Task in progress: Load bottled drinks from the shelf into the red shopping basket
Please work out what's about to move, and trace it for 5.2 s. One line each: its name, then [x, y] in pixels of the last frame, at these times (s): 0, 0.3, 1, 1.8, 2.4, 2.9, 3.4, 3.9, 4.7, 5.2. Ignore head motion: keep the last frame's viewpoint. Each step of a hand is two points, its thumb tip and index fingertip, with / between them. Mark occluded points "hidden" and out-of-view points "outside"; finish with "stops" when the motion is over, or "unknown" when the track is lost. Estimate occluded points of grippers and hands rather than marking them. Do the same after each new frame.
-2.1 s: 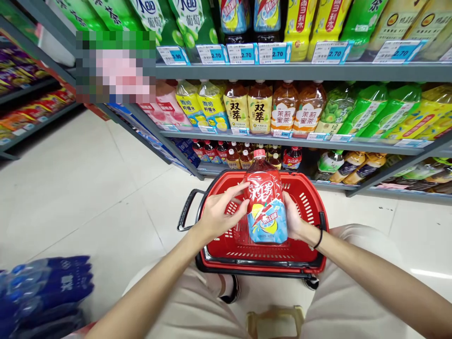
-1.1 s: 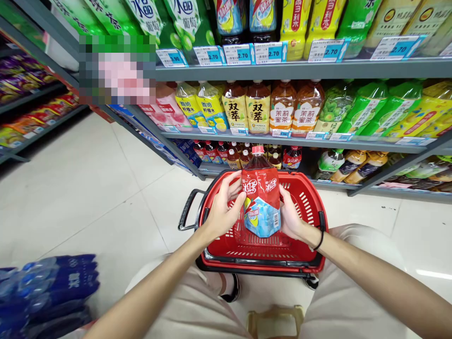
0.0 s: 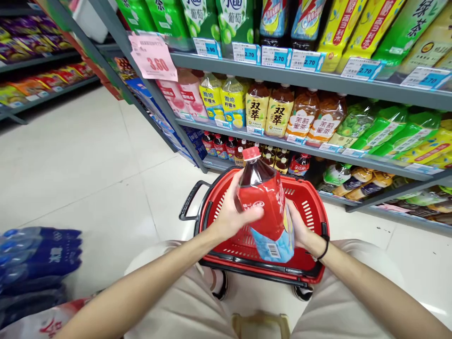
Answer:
iced tea bottle with red and blue label: [265, 209] [250, 206] [256, 226] [259, 211] [282, 210] [289, 219] [281, 210] [276, 208] [262, 212] [259, 222]
left hand: [261, 208]/[253, 171] [218, 166]/[254, 175] [240, 199]/[267, 192] [260, 191]/[261, 179] [268, 226]/[257, 181] [275, 235]/[264, 193] [265, 205]/[256, 177] [260, 200]/[255, 176] [269, 212]/[264, 184] [267, 205]/[265, 201]
right hand: [280, 195]/[261, 203] [266, 224]/[256, 215] [254, 257]/[249, 226] [265, 232]/[258, 203] [296, 198]/[266, 206] unknown

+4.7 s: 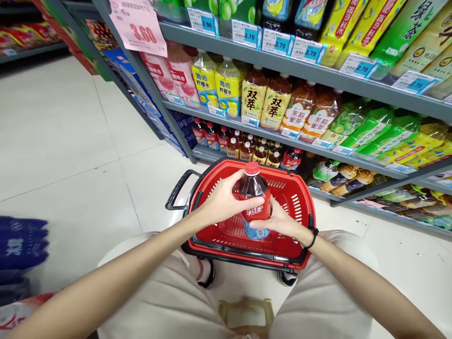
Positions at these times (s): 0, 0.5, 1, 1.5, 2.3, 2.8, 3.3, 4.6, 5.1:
iced tea bottle with red and blue label: [254, 202] [251, 212] [242, 207] [242, 199] [241, 196] [248, 198] [247, 197] [255, 199] [255, 200]
iced tea bottle with red and blue label: hidden [272, 204] [278, 204] [285, 200] [281, 203] [275, 205] [272, 203] [278, 205] [279, 204]
left hand: [262, 201]/[258, 175] [260, 196]/[257, 192] [247, 208]/[246, 203] [243, 200]/[243, 194] [246, 191]/[239, 191] [252, 192]/[244, 190] [252, 192]/[244, 189] [258, 198]/[252, 192] [248, 202]/[243, 199]
right hand: [250, 224]/[252, 194] [246, 234]/[248, 200] [280, 208]/[275, 208] [286, 204]/[281, 204] [281, 202]/[278, 200] [275, 202]/[277, 198] [273, 202]/[276, 199] [272, 206]/[275, 201] [271, 240]/[268, 244]

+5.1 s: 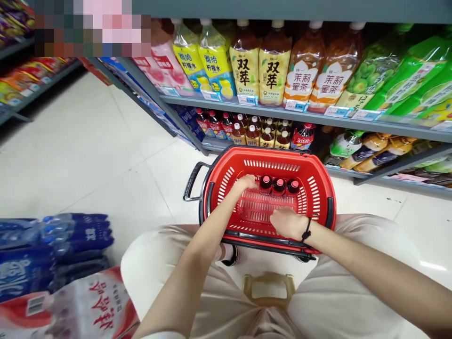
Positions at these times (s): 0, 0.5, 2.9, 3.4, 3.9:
iced tea bottle with red and blue label: [227, 126] [227, 126] [219, 127] [184, 133] [249, 179]
left hand: [258, 187]/[253, 185] [282, 190]/[268, 176] [218, 127]/[213, 130] [176, 119]/[170, 119] [253, 147]/[232, 146]
right hand: [280, 225]/[278, 228] [272, 233]/[271, 237] [258, 238]/[255, 241] [252, 213]/[253, 210] [244, 211]/[247, 163]

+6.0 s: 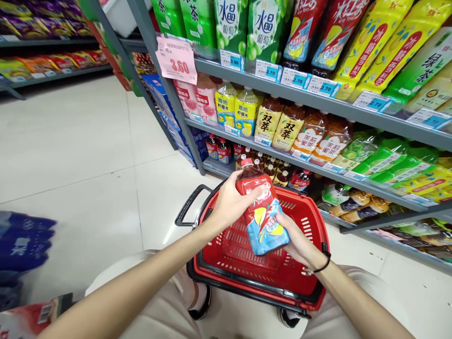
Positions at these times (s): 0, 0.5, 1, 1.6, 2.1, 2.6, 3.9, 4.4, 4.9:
iced tea bottle with red and blue label: [261, 211] [276, 210] [275, 204] [264, 203] [258, 209] [263, 206] [266, 219] [245, 219] [249, 212]
left hand: [265, 187]/[250, 171] [257, 182]/[261, 174] [252, 176]/[260, 179] [239, 164]/[248, 169] [234, 170]/[249, 170] [232, 170]/[249, 166] [253, 174]/[258, 186] [250, 211]/[248, 210] [254, 210]/[250, 205]
right hand: [273, 214]/[261, 211] [289, 208]/[266, 220] [292, 211]/[266, 222] [268, 231]/[291, 195] [283, 233]/[273, 229] [268, 237]/[289, 198] [287, 214]/[266, 218] [293, 229]/[293, 226] [299, 226]/[297, 225]

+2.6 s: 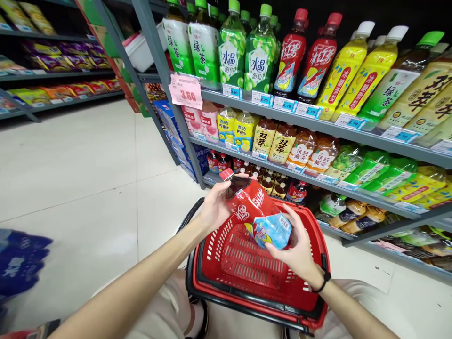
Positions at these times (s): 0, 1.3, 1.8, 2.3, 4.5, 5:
iced tea bottle with red and blue label: [258, 213] [263, 227] [244, 231] [249, 225] stops
gold and red energy drink bottle with white cap: hidden hidden [244, 178] [244, 178] [248, 178] [259, 181]
left hand: [232, 182]/[247, 178] [251, 185]/[255, 196] [250, 223]/[248, 221] [254, 223]/[250, 218] [248, 172]/[240, 169] [261, 157]/[247, 155]
right hand: [265, 245]/[284, 206] [284, 223]/[264, 228] [291, 239]/[291, 236] [296, 235]/[295, 235] [273, 264]/[269, 264] [286, 197]/[270, 206]

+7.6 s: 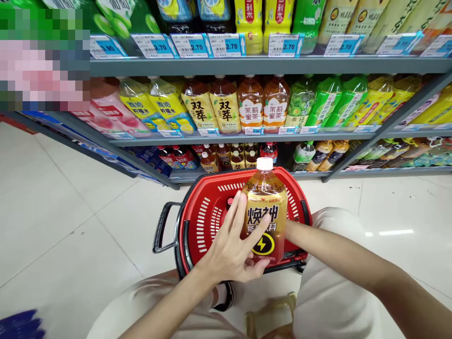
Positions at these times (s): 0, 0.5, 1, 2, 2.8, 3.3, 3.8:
gold and red energy drink bottle with white cap: [265, 215] [266, 215] [236, 208] [204, 201] [200, 213] [205, 210] [209, 204]
left hand: [265, 253]/[268, 218] [260, 250]/[271, 217] [221, 204]/[213, 172] [159, 174]/[188, 169] [153, 186]/[181, 176] [159, 185]/[185, 175] [168, 190]/[189, 178]

